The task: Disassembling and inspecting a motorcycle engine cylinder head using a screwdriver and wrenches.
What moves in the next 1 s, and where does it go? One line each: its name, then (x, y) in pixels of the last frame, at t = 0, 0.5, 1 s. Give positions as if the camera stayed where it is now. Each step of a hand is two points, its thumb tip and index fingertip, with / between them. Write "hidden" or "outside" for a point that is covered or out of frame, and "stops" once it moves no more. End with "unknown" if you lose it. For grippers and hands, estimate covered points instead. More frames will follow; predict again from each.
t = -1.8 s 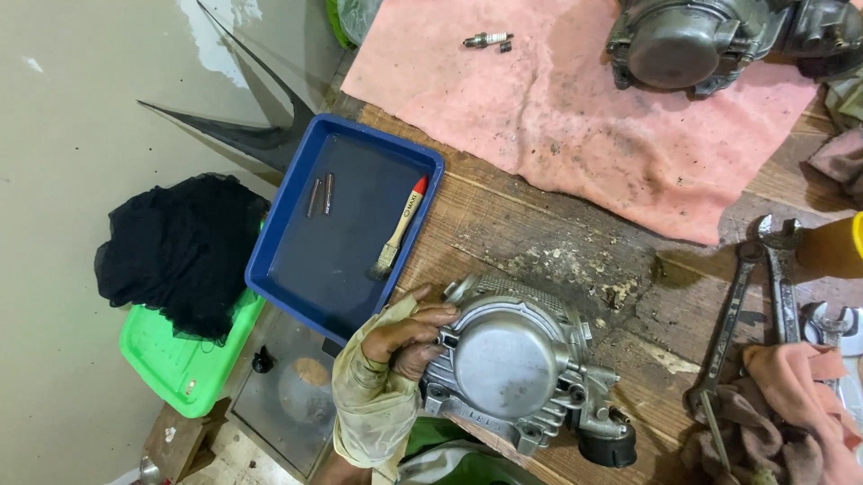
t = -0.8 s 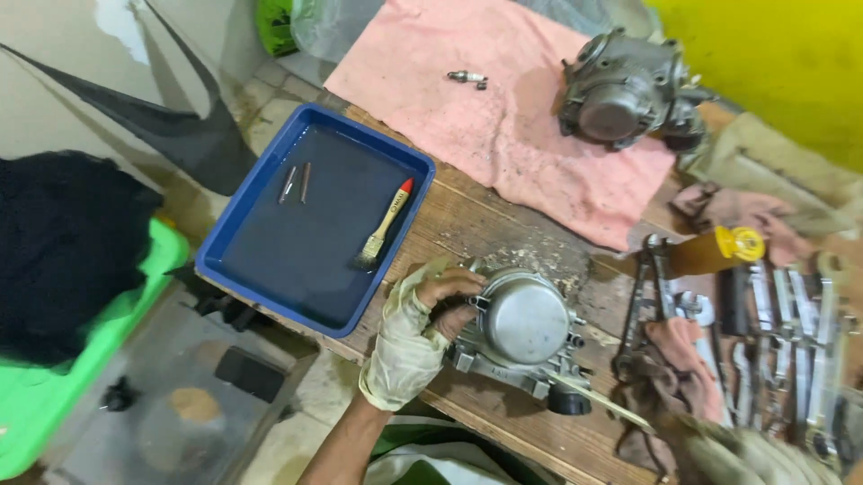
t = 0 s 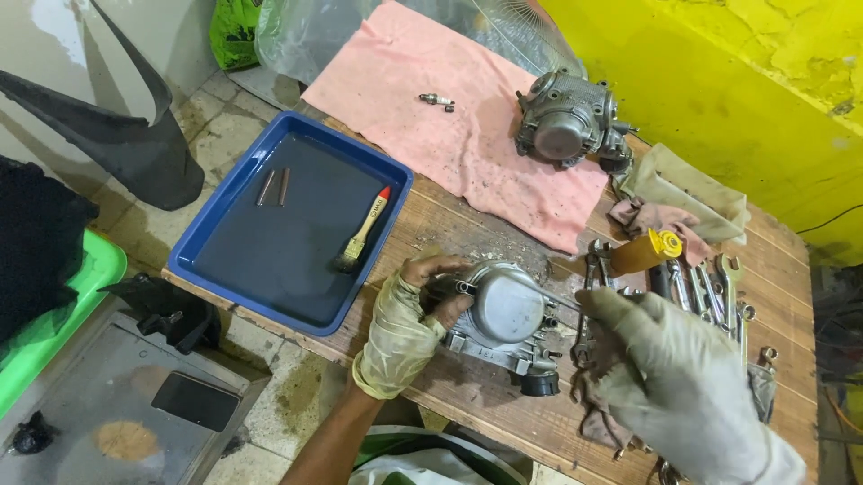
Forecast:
silver cylinder head with round cover: (504, 319) (468, 324) (461, 326)
long L-shaped hex key: (566, 304) (459, 288) (454, 290)
left hand: (467, 295)/(461, 264) (439, 281)/(441, 265) (437, 281)/(442, 271)
right hand: (597, 357)/(579, 293) (482, 312)/(469, 281) (465, 304)/(466, 280)

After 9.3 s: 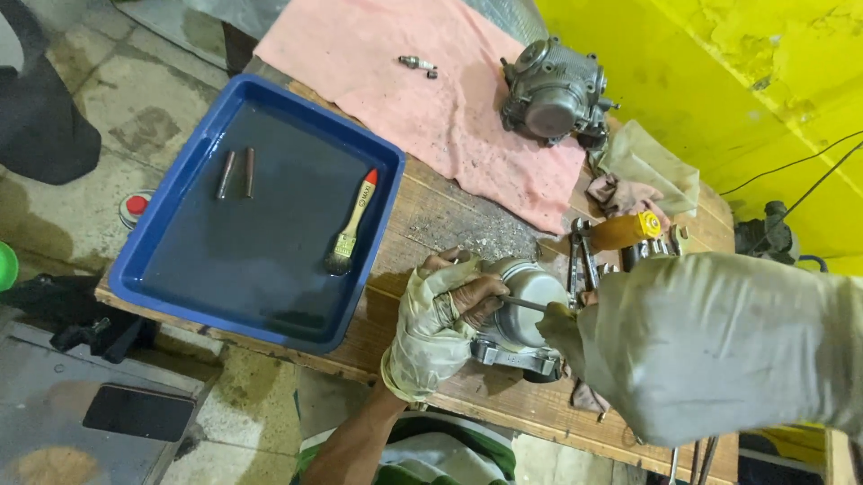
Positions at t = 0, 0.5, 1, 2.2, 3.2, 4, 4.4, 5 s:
silver cylinder head with round cover: (523, 318) (520, 320) (531, 340) (575, 334) (520, 316) (533, 322) (563, 328) (547, 322)
long L-shaped hex key: hidden (542, 311) hidden (742, 370) (578, 300) (596, 255) (613, 356) (622, 373)
left hand: (496, 293)/(496, 284) (499, 299)/(499, 286) (489, 314)/(503, 294) (554, 382)/(556, 343) (526, 397)/(515, 304) (529, 407)/(508, 349) (555, 392)/(555, 353) (547, 373)/(550, 351)

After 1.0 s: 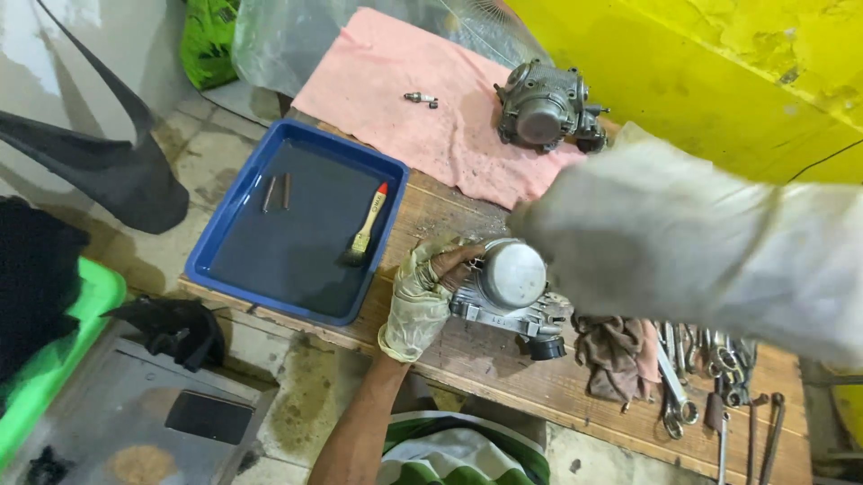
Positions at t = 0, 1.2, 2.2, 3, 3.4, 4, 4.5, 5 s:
silver cylinder head with round cover: (510, 288) (541, 274) (507, 278) (516, 278) (534, 272) stops
long L-shaped hex key: hidden (694, 289) (571, 270) (577, 222) (588, 300) (588, 306) (586, 306) (573, 316)
left hand: (469, 267)/(478, 247) (521, 311)/(525, 282) (516, 348)/(488, 253) (513, 349)/(485, 292) (531, 329)/(523, 289) (526, 317)/(529, 299) (530, 316)/(535, 300) (542, 314)/(534, 300)
right hand: (597, 237)/(540, 237) (664, 313)/(651, 278) (563, 279)/(556, 241) (576, 242)/(552, 202) (611, 313)/(591, 277) (588, 326)/(588, 288) (589, 325)/(583, 290) (604, 329)/(572, 297)

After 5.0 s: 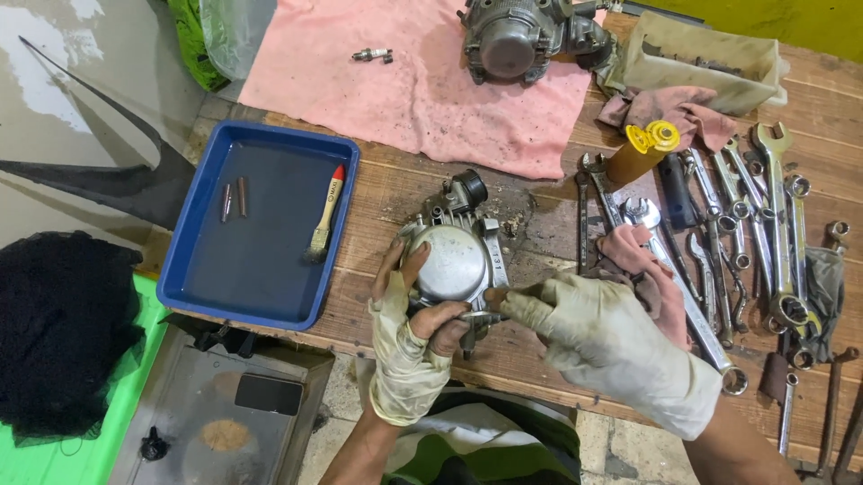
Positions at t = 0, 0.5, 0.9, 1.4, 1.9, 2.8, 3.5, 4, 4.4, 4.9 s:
long L-shaped hex key: (510, 317) (499, 331) (509, 341) (514, 335) (519, 313) (497, 287) (491, 288) (501, 315) (498, 320) (497, 323)
left hand: (462, 323)/(467, 300) (466, 303)/(433, 271) (458, 308)/(465, 295) (466, 327)/(468, 292) (446, 307)/(454, 279) (456, 302)/(470, 288) (471, 308)/(428, 252) (472, 310)/(429, 259) (474, 313)/(434, 264) (473, 312)/(440, 267)
right hand: (556, 326)/(501, 297) (542, 374)/(498, 318) (561, 410)/(506, 332) (588, 312)/(571, 267) (579, 332)/(515, 293) (560, 280)/(484, 261) (547, 273)/(488, 265) (565, 327)/(493, 292) (560, 343)/(497, 302) (550, 353)/(500, 308)

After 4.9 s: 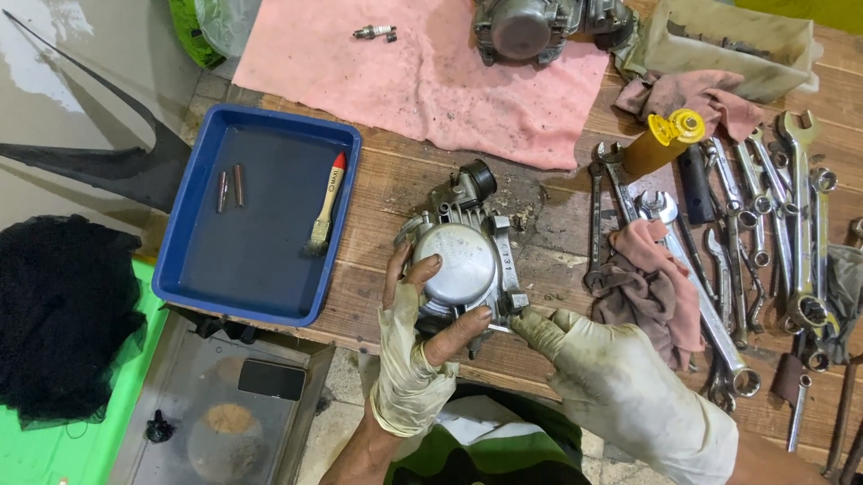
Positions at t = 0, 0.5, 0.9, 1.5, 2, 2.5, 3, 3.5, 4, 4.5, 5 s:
long L-shaped hex key: (510, 330) (509, 330) (509, 332) (521, 330) (547, 325) (527, 329) (521, 316) (517, 308) (521, 269) (523, 268) (528, 270)
left hand: (484, 317)/(450, 272) (482, 312)/(458, 278) (483, 317)/(442, 269) (471, 321)/(451, 279) (467, 316)/(476, 303) (466, 321)/(471, 305) (466, 324)/(470, 307) (464, 320)/(471, 307) (465, 324)/(469, 305) (484, 328)/(473, 298) (475, 317)/(476, 288)
right hand: (564, 362)/(513, 316) (568, 372)/(514, 318) (568, 370)/(514, 317) (578, 372)/(518, 316) (587, 342)/(543, 307) (547, 340)/(521, 311) (570, 320)/(517, 303) (582, 307)/(511, 286) (558, 276)/(478, 271) (558, 282)/(496, 269) (549, 288)/(504, 283)

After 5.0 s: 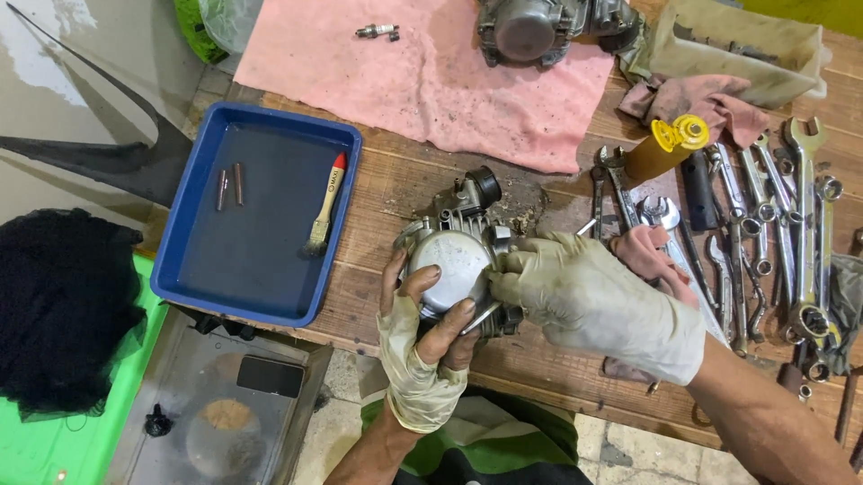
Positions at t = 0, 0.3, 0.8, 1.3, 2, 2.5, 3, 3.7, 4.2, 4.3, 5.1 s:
silver cylinder head with round cover: (456, 273) (456, 276) (456, 274) (460, 265) (462, 274) (469, 276) (481, 280) (457, 266) (435, 242) (436, 240) (413, 221)
long L-shaped hex key: (523, 280) (528, 287) (520, 283) (519, 270) (528, 268) (535, 270) (605, 209) (632, 230) stops
left hand: (468, 327)/(469, 298) (467, 330)/(467, 301) (466, 335)/(471, 300) (467, 331)/(471, 299) (476, 340)/(470, 301) (485, 336)/(477, 308) (479, 324)/(460, 287) (432, 270)/(421, 225) (405, 200)/(413, 167) (406, 194)/(418, 164) (378, 152)/(396, 134)
right hand: (544, 297)/(499, 292) (539, 313)/(497, 293) (537, 312)/(496, 294) (522, 295)/(509, 259) (527, 287)/(503, 268) (505, 282)/(495, 259) (598, 213)/(607, 214) (499, 270)/(510, 202) (462, 272)/(489, 206) (462, 271)/(488, 205) (462, 241)/(468, 193)

